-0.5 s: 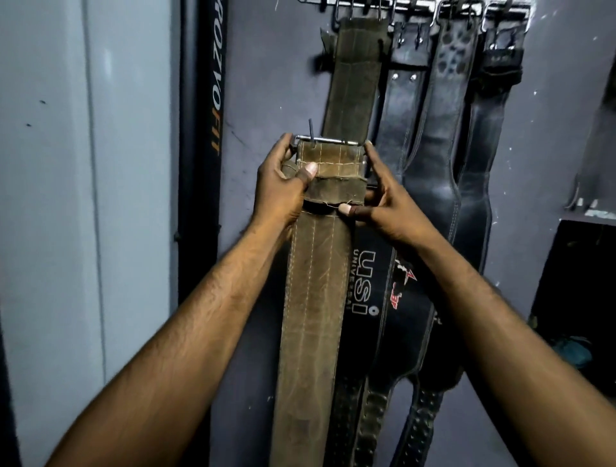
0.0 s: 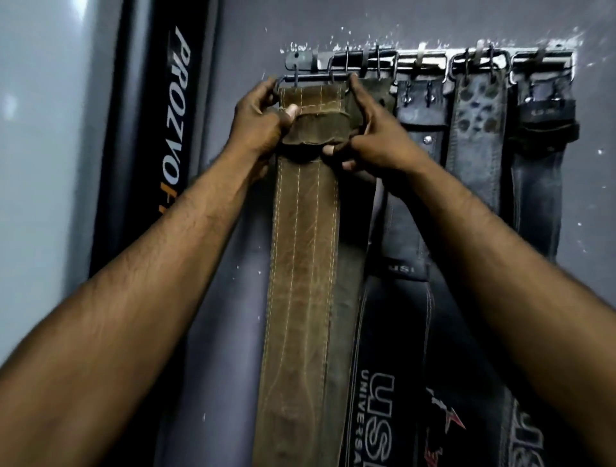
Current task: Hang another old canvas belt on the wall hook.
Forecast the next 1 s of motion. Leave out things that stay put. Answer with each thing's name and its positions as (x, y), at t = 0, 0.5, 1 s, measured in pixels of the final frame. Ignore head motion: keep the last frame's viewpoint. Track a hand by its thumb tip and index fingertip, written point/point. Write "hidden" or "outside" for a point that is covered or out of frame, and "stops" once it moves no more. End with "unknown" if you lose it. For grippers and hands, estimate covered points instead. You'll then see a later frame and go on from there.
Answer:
tan canvas weightlifting belt: (298, 274) (291, 235) (287, 280)
left hand: (293, 115)/(288, 89) (295, 83)/(301, 61) (299, 148)/(272, 125)
right hand: (332, 159)/(354, 83) (333, 99)/(339, 59) (326, 175)/(331, 126)

